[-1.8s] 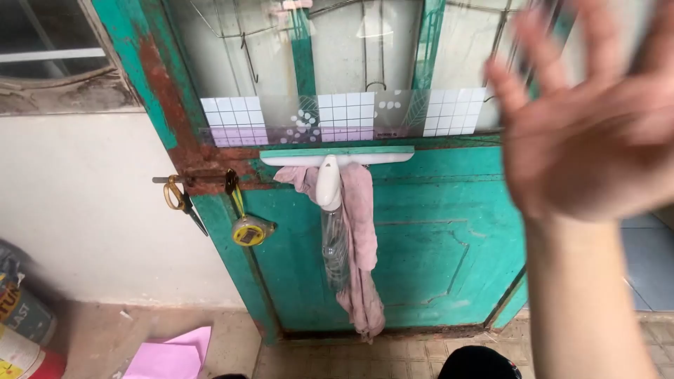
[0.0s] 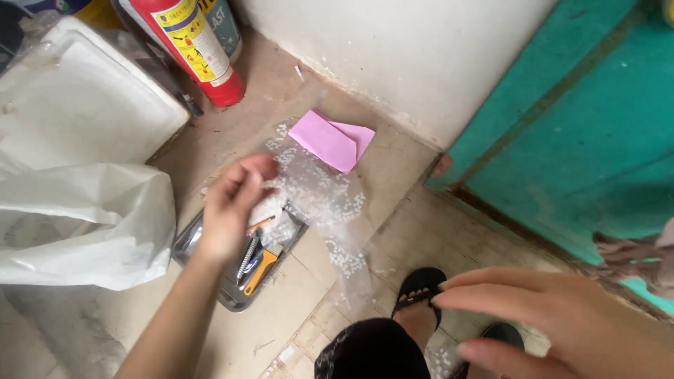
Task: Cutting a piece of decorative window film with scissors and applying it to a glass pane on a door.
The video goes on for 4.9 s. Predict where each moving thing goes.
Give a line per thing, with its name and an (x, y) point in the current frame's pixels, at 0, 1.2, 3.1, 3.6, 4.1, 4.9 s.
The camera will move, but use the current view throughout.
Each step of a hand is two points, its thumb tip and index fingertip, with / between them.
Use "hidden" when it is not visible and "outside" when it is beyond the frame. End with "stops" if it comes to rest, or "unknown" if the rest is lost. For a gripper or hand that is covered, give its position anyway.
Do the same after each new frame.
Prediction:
stack of cut window film squares: (265, 211) (265, 211) (284, 131) hidden hidden hidden
left hand: (258, 176)/(272, 162) (328, 235)/(322, 227) (259, 133)/(259, 128) unknown

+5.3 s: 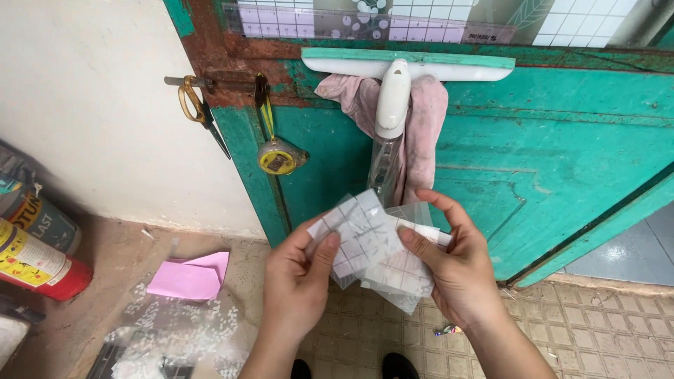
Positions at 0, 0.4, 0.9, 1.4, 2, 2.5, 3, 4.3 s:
stack of cut window film squares: (377, 248) (380, 266) (391, 275) (392, 261) (388, 265) (399, 262) (404, 265) (392, 249)
single translucent dotted film piece: hidden hidden hidden hidden outside outside outside (230, 193)
left hand: (336, 239)/(340, 213) (356, 248)/(340, 224) (336, 236)/(332, 220) (368, 249)/(347, 215) (321, 256)/(326, 244) outside outside (241, 196)/(232, 192)
right hand: (404, 234)/(418, 196) (410, 231)/(386, 229) (422, 227)/(413, 248) (435, 237)/(425, 224) (381, 247)/(383, 238) (398, 262)/(401, 258) (399, 262)/(400, 257) (398, 228)/(396, 227)

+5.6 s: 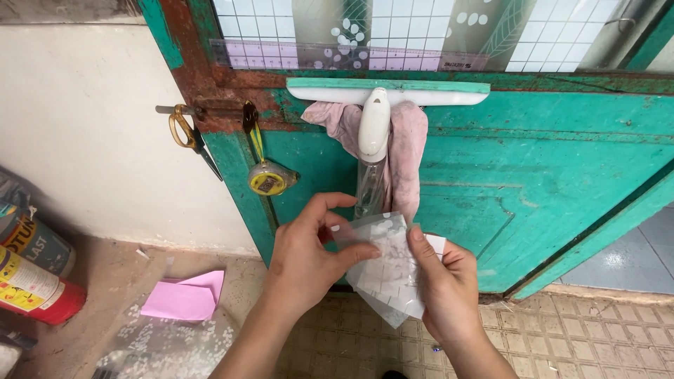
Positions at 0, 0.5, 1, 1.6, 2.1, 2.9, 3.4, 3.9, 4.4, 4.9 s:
stack of cut window film squares: (392, 268) (398, 240) (382, 258) (395, 257) (410, 245) (412, 242) (402, 247) (397, 247) (384, 224) (386, 242)
single translucent dotted film piece: (371, 242) (348, 214) (380, 232) (403, 235) (433, 223) hidden hidden hidden hidden hidden
left hand: (378, 252)/(353, 206) (353, 224)/(336, 201) (379, 243)/(362, 214) (377, 237)/(375, 216) (368, 236)/(369, 228) (375, 244)/(375, 233) (373, 239)/(384, 235) (372, 235)/(374, 238) (352, 222)/(348, 212) (365, 234)/(358, 212)
right hand: (416, 232)/(400, 251) (421, 227)/(424, 207) (400, 255)/(390, 235) (399, 248)/(403, 235) (415, 233)/(424, 224) (418, 234)/(439, 208) (388, 256)/(426, 207) (389, 254)/(419, 227) (410, 239)/(420, 218) (386, 271)/(383, 271)

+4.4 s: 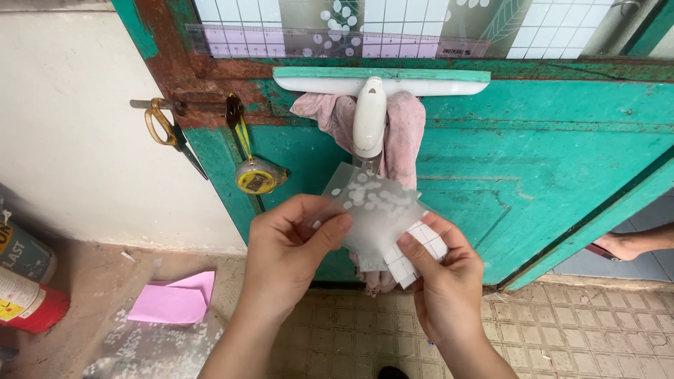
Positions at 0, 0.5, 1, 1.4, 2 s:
stack of cut window film squares: (381, 223) (384, 242) (389, 245) (404, 235) (412, 246)
left hand: (348, 222)/(343, 211) (362, 235)/(354, 211) (362, 230)/(362, 224) (381, 244)/(366, 215) (390, 258)/(374, 234)
right hand: (408, 237)/(418, 215) (385, 273)/(381, 272) (419, 266)/(392, 246) (429, 269)/(395, 231) (449, 251)/(390, 220)

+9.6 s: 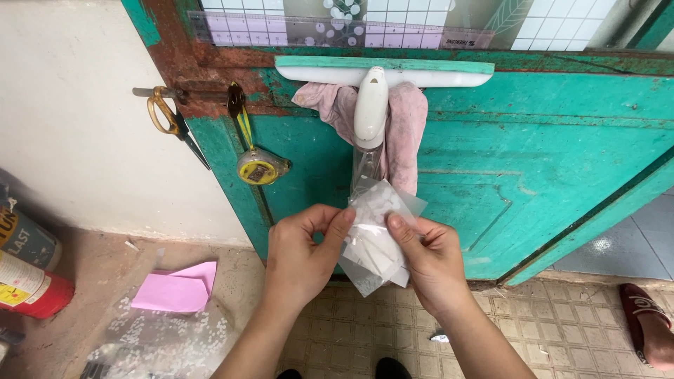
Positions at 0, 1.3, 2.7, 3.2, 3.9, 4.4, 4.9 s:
stack of cut window film squares: (378, 236) (375, 232) (376, 233) (380, 222) (392, 222) (390, 226) (388, 228)
left hand: (350, 214)/(347, 234) (355, 223)/(355, 213) (342, 214)/(343, 202) (354, 221)/(325, 191) (356, 220)/(360, 214) (357, 220)/(358, 227) (356, 221)/(358, 216)
right hand: (391, 221)/(381, 228) (380, 234)/(378, 214) (416, 216)/(397, 202) (415, 236)/(397, 223) (405, 229)/(396, 215) (414, 221)/(397, 231) (410, 236)/(395, 227)

